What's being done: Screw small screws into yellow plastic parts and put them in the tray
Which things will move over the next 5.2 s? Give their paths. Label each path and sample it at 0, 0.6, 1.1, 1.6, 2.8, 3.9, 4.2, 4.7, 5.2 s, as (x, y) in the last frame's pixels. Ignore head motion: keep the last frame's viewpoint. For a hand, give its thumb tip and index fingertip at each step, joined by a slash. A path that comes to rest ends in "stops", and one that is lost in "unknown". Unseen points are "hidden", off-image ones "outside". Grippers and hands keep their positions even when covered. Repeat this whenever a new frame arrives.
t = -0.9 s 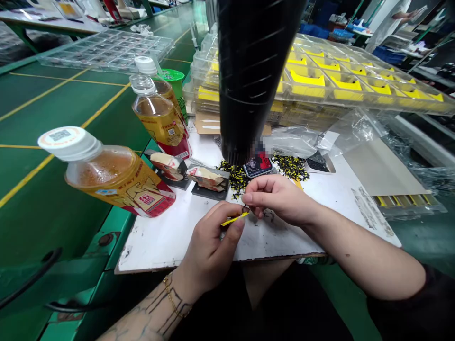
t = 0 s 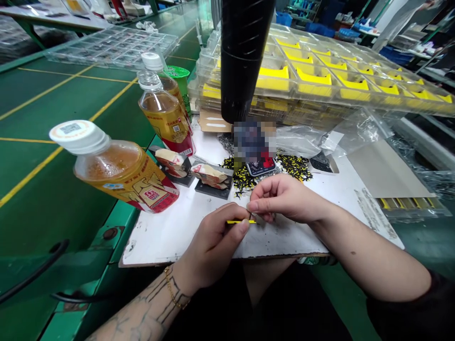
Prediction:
black electric screwdriver: (245, 47) (245, 47) (245, 47) (245, 47) (245, 47) (245, 47) (284, 21) (366, 130) (372, 116)
yellow plastic part: (240, 222) (238, 220) (240, 226) (240, 220) (234, 216) (228, 208) (227, 208) (235, 212) (229, 207)
left hand: (247, 222)/(252, 229) (245, 223)/(255, 224) (249, 225)/(248, 234) (244, 221)/(242, 223) (236, 213)/(231, 217) (233, 205)/(234, 196) (232, 204)/(232, 193) (243, 213)/(241, 194) (248, 220)/(231, 189)
right hand: (252, 216)/(253, 211) (248, 217)/(249, 214) (254, 226)/(258, 225) (241, 215)/(253, 220) (244, 213)/(248, 218) (279, 159)/(272, 151) unknown

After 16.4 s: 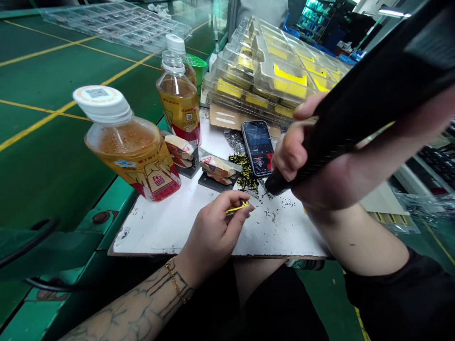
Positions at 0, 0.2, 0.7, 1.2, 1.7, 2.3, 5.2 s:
black electric screwdriver: hidden (333, 112) (316, 116) (345, 111) (308, 123) (348, 145) hidden
yellow plastic part: (237, 208) (235, 205) (234, 204) (236, 203) (236, 203) (240, 207) (248, 211)
left hand: (249, 209)/(249, 199) (247, 203)/(245, 195) (244, 204)/(242, 188) (247, 206)/(244, 187) (246, 205)/(245, 188) (255, 219)/(250, 190) (256, 213)/(261, 207)

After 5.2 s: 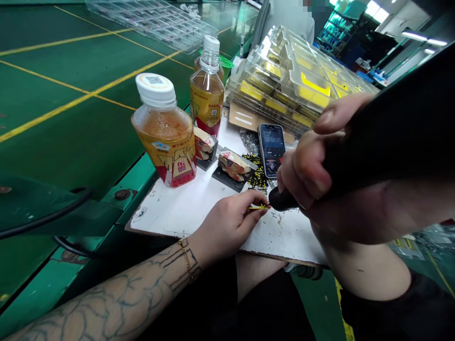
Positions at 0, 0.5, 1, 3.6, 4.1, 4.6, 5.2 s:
yellow plastic part: (258, 207) (257, 206) (248, 207) hidden hidden hidden hidden
clear tray of yellow parts: (320, 74) (320, 74) (320, 74) (320, 74) (437, 63) (397, 97) (391, 102)
left hand: (267, 210)/(271, 205) (268, 210)/(270, 204) (259, 210)/(261, 200) (259, 211)/(253, 212) (261, 211)/(255, 213) (265, 212)/(254, 218) (263, 213)/(256, 219)

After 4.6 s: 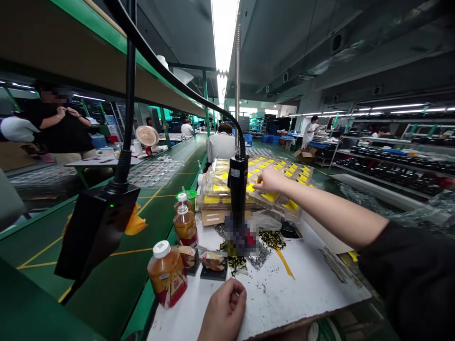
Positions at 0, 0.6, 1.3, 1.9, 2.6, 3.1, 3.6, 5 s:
yellow plastic part: hidden hidden (267, 216) (236, 281) (238, 284) stops
smartphone: (243, 234) (243, 234) (243, 234) (242, 238) (239, 226) (223, 220) (216, 219) (222, 217)
left hand: (247, 290)/(245, 300) (246, 291)/(245, 301) (240, 284)/(249, 301) (240, 279)/(241, 292) (241, 282)/(240, 292) (241, 284)/(241, 296) (238, 283)/(238, 290) (240, 283)/(244, 289)
right hand: (258, 187)/(262, 184) (254, 192)/(257, 188) (276, 213)/(274, 218) (246, 243)/(251, 232) (235, 240)/(248, 224) (229, 222)/(233, 215) (225, 226)/(229, 211) (268, 233)/(271, 239)

